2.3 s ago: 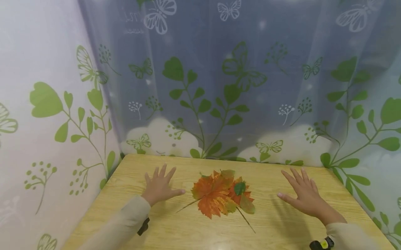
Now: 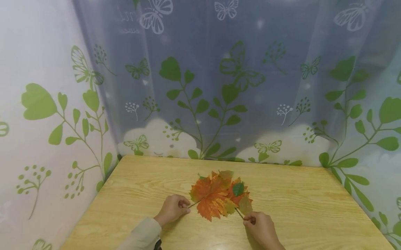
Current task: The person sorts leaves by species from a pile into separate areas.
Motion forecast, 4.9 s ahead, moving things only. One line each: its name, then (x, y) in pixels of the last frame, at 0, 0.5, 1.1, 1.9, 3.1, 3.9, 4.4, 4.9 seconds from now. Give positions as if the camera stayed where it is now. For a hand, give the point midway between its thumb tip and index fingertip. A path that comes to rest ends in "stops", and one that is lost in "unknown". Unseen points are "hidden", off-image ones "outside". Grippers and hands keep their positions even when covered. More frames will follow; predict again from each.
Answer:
large orange maple leaf: (210, 196) (210, 196) (211, 196) (212, 191) (163, 174) (156, 183) stops
left hand: (191, 203) (190, 202) (191, 204) (190, 201) (153, 195) (149, 204) stops

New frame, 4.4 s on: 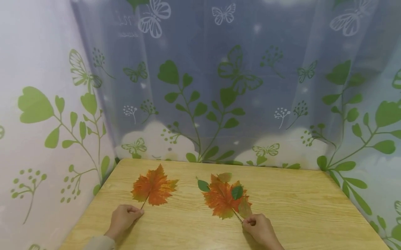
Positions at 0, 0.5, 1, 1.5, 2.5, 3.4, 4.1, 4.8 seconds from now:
large orange maple leaf: (224, 197) (224, 193) (224, 188) (211, 179) (173, 174) (171, 188) stops
small green leaf: (237, 192) (239, 190) (247, 196) stops
right hand: (241, 219) (243, 217) (239, 212) (224, 204) (183, 196) (166, 209) (162, 211) (158, 212)

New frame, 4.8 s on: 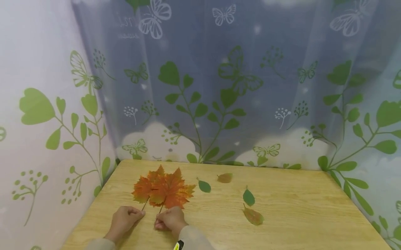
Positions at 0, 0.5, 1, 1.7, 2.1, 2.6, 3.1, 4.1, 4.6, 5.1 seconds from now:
left hand: (146, 210) (146, 210) (146, 210) (146, 210) (147, 210) (147, 210) (147, 210) (147, 210) (163, 182) (198, 168)
right hand: (159, 213) (159, 212) (163, 210) (195, 194) (230, 192) (260, 203) (259, 212) stops

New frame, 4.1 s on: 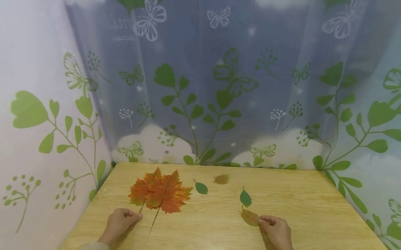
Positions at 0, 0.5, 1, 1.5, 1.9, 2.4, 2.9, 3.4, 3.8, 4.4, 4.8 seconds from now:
small orange-brown leaf: (221, 179) (221, 179) (221, 179) (221, 179) (221, 179) (222, 179) (221, 178) (221, 178) (222, 178) (224, 169) (222, 170)
left hand: (143, 212) (160, 184) (195, 170) (211, 168) (215, 172) (217, 175) (217, 177) (218, 177) (218, 177) (218, 171) (218, 172)

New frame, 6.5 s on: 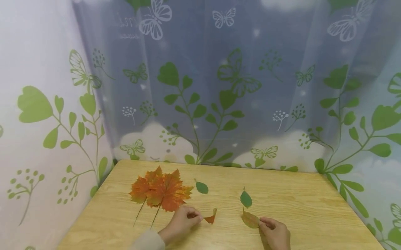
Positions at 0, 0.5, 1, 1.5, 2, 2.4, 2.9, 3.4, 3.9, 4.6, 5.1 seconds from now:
small orange-brown leaf: (250, 219) (250, 220) (250, 220) (249, 220) (249, 219) (247, 219) (245, 216) (247, 214) (242, 207) (238, 201) (233, 203)
left hand: (203, 213) (198, 222) (203, 222) stops
right hand: (257, 215) (257, 216) (257, 216) (256, 216) (257, 214) (246, 204) (236, 208) (239, 207) (247, 195) (246, 202) (239, 207)

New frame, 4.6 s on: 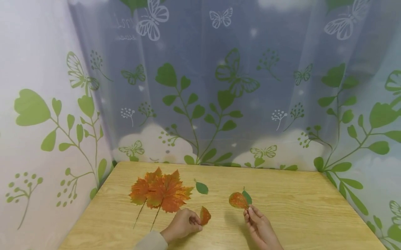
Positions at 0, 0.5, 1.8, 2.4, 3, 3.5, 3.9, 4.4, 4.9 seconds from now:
small orange-brown leaf: (238, 201) (232, 203) (216, 217) (212, 217) (210, 217) stops
right hand: (246, 202) (239, 207) (218, 223) (212, 227) (207, 227) (206, 226) (207, 226) (234, 209) (248, 191)

